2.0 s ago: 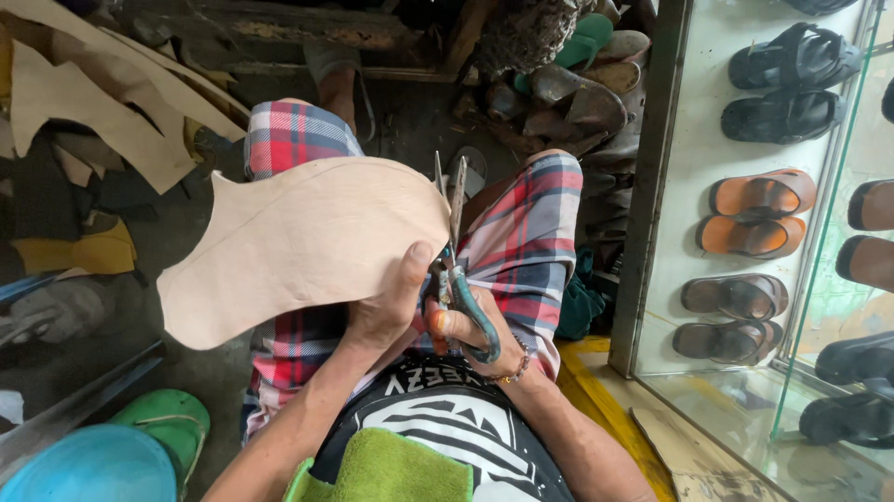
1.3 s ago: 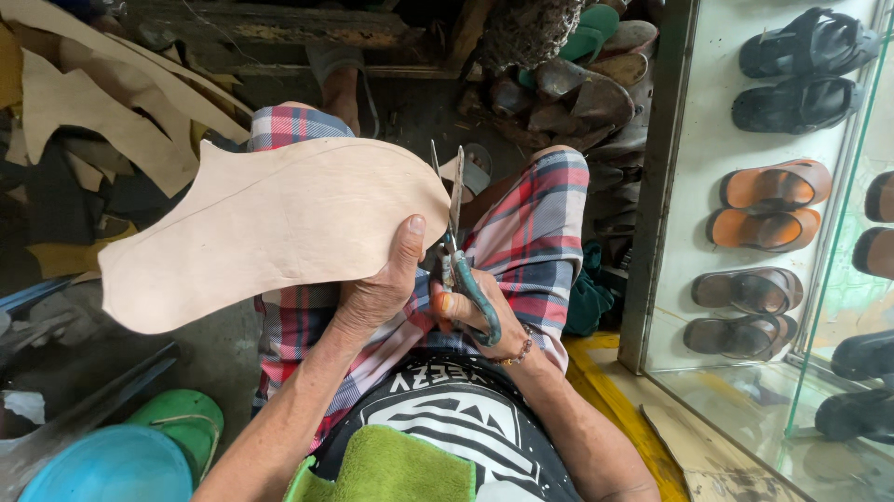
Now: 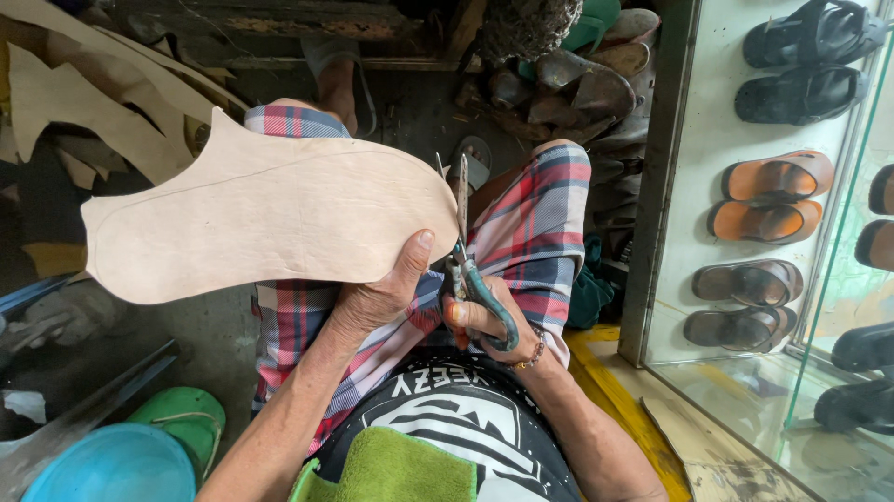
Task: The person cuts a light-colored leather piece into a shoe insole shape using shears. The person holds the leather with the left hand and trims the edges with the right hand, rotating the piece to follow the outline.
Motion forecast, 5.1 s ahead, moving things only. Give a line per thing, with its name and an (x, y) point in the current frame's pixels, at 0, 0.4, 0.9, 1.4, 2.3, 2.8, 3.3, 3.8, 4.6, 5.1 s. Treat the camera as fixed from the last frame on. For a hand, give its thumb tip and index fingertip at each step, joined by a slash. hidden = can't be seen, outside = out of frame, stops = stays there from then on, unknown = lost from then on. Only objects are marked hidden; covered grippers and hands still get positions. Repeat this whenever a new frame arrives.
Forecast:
light beige leather piece: (270, 209) (269, 212) (275, 209) (279, 210) (278, 208) (277, 205) (279, 202) (287, 200) (290, 196) (283, 151)
teal-handled metal shears: (464, 259) (464, 260) (468, 256) (474, 259) (471, 256) (471, 251) (472, 250) (478, 253) (481, 261) (446, 267)
left hand: (428, 228)/(416, 234) (436, 232)/(419, 242) (437, 235)/(419, 238) (440, 246)/(422, 244) (436, 252)/(422, 236) (435, 254)/(423, 242) (433, 260)/(424, 241) (435, 264)/(432, 246) (430, 266)/(437, 267) (412, 252)/(410, 241)
right hand: (437, 315)/(450, 339) (440, 305)/(444, 310) (450, 310)/(451, 301) (459, 313)/(446, 316) (455, 314)/(472, 332) (459, 308)/(478, 326) (459, 302)/(476, 321) (467, 305)/(469, 313) (476, 312)/(495, 322) (416, 309)/(425, 308)

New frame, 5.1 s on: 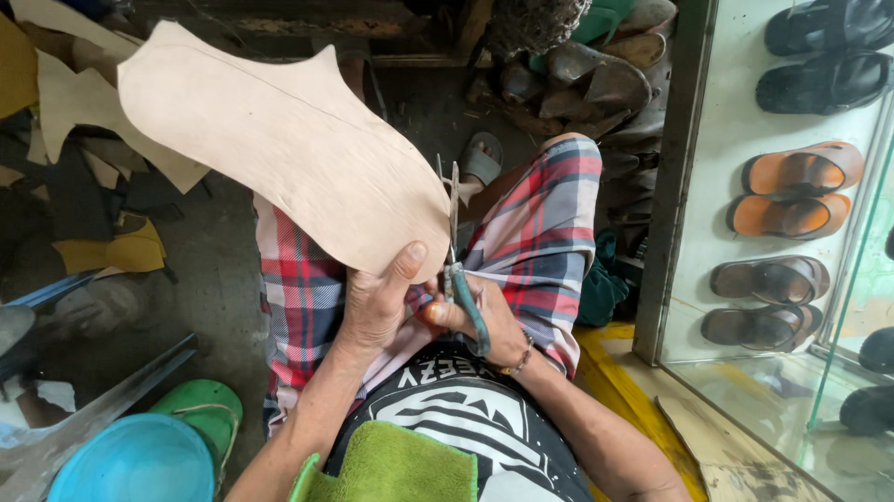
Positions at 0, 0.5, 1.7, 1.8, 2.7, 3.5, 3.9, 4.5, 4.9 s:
light beige leather piece: (293, 151) (290, 147) (304, 154) (306, 155) (314, 158) (317, 160) (320, 164) (304, 145) (299, 113)
left hand: (421, 250)/(418, 239) (423, 252)/(427, 265) (423, 266)/(421, 296) (424, 265)/(422, 298) (428, 270)/(428, 307) (432, 277)/(426, 305) (426, 277)/(420, 309) (372, 215)/(361, 151) (366, 182)/(333, 117)
right hand: (424, 307)/(434, 305) (439, 301)/(453, 310) (440, 313)/(454, 324) (437, 311)/(451, 330) (447, 311)/(446, 313) (444, 311)/(463, 330) (447, 306)/(462, 311) (447, 332)/(459, 313) (434, 302)/(437, 291)

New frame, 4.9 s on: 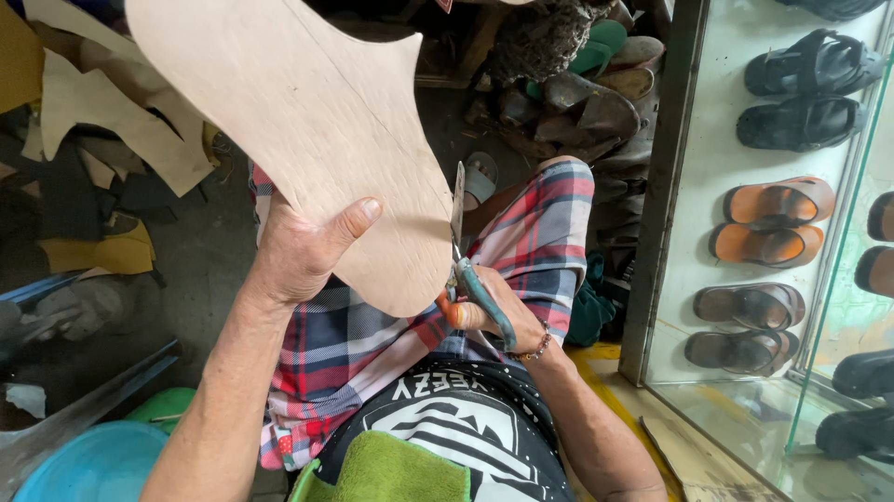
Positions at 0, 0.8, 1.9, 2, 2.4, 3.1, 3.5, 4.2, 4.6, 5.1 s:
light beige leather piece: (321, 128) (334, 127) (348, 134) (349, 135) (355, 140) (364, 142) stops
teal-handled metal shears: (460, 262) (460, 254) (463, 258) (463, 259) (462, 257) (464, 257) (462, 251) (461, 248) (460, 244) (461, 235)
left hand: (380, 195)/(352, 134) (394, 194)/(371, 138) (393, 196)/(376, 152) (393, 196)/(379, 152) (393, 197)/(379, 156) (400, 205)/(387, 169) (398, 207)/(387, 175) (401, 212)/(390, 184) (403, 217)/(393, 191) (403, 219)/(394, 198)
right hand: (435, 313)/(437, 304) (444, 308)/(448, 297) (449, 314)/(469, 314) (446, 317)/(464, 310) (451, 316)/(469, 316) (454, 312)/(471, 312) (452, 304)/(462, 304) (456, 299)/(472, 304) (446, 296)/(456, 293) (433, 284)/(443, 279)

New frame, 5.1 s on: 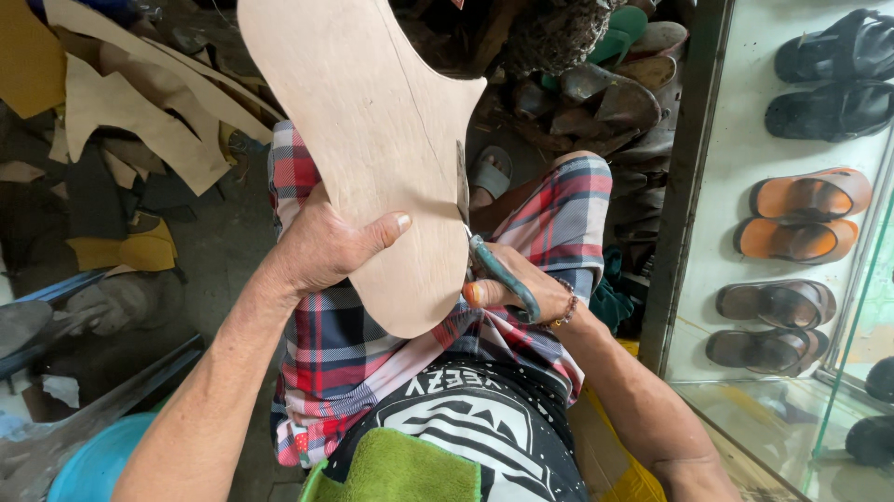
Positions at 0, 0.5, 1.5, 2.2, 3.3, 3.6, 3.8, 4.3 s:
light beige leather piece: (373, 148) (380, 152) (380, 154) (385, 221) (393, 260) (394, 255) stops
teal-handled metal shears: (472, 238) (474, 244) (472, 242) (478, 306) (475, 328) stops
left hand: (413, 223)/(403, 201) (411, 230)/(401, 209) (408, 233)/(400, 219) (415, 238)/(405, 201) (406, 273)/(397, 244) (405, 271)/(400, 243) (412, 273)/(411, 244) (410, 278)/(407, 247)
right hand: (444, 290)/(454, 283) (457, 299)/(471, 287) (460, 294)/(476, 292) (456, 373)/(466, 359) (448, 383)/(457, 352) (462, 377)/(478, 370) (443, 375)/(456, 356) (446, 375)/(459, 358)

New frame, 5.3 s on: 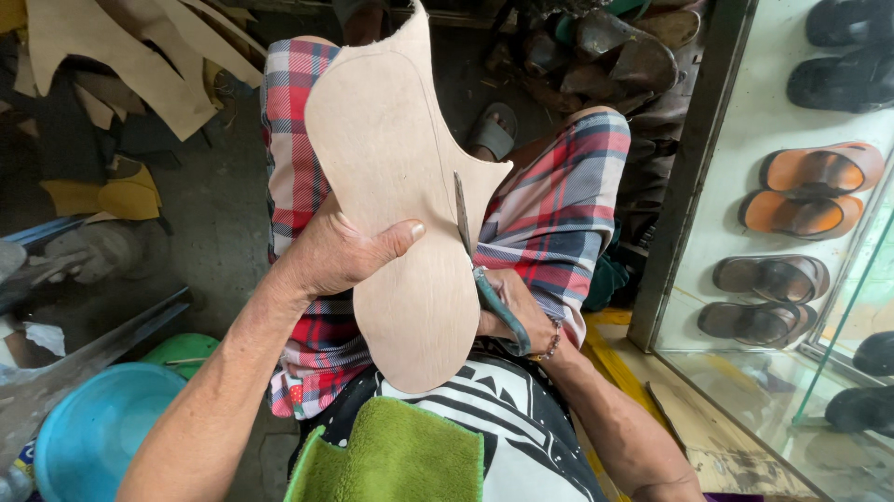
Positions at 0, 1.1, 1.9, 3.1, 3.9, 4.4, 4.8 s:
light beige leather piece: (398, 202) (408, 204) (409, 206) (378, 180) (450, 45) (442, 46) (487, 4)
teal-handled metal shears: (475, 268) (472, 254) (474, 250) (454, 225) (508, 92) (517, 83) (550, 54)
left hand: (414, 223)/(413, 192) (418, 223)/(418, 192) (421, 225)/(419, 198) (394, 114)/(373, 89) (363, 172)/(356, 206) (353, 165)/(369, 189) (368, 239)/(375, 173)
right hand: (467, 320)/(474, 313) (454, 302)/(464, 293) (467, 304)/(477, 293) (445, 289)/(454, 280) (429, 186)/(437, 156) (427, 171)/(425, 143) (425, 169)/(412, 176)

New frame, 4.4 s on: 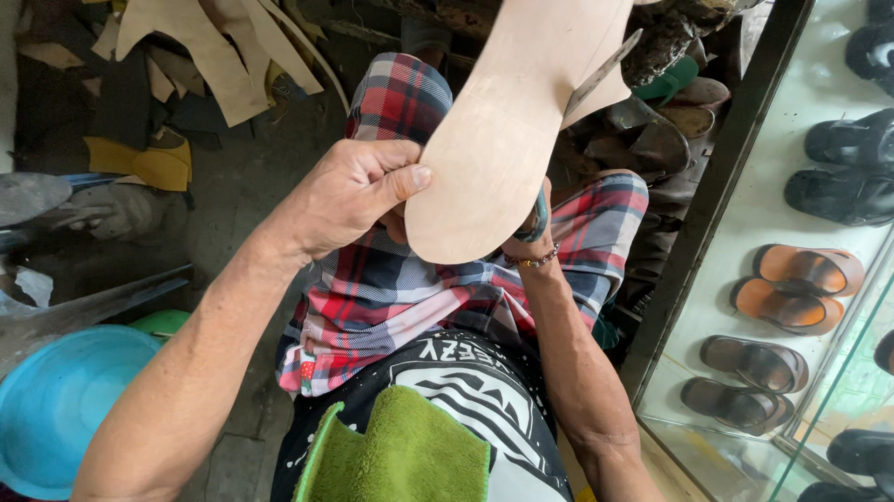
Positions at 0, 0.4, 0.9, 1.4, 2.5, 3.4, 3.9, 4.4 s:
light beige leather piece: (528, 81) (573, 56) (525, 100) (446, 183) (457, 275) (463, 274) (459, 276) (466, 290)
teal-handled metal shears: (562, 132) (599, 112) (507, 225) (765, 312) (575, 223) (584, 224) (578, 222) (591, 217)
left hand: (429, 161)/(435, 185) (428, 225)/(442, 173) (370, 26)/(391, 10) (443, 54)/(365, 103) (530, 184)/(451, 194) (547, 189)/(485, 210) (541, 194)/(473, 195) (578, 214)/(587, 232)
right hand: (467, 191)/(468, 168) (471, 186)/(455, 192) (511, 281)/(476, 297) (788, 436)/(680, 365) (574, 317)/(536, 245) (587, 325)/(571, 257) (582, 331)/(587, 258) (567, 294)/(578, 267)

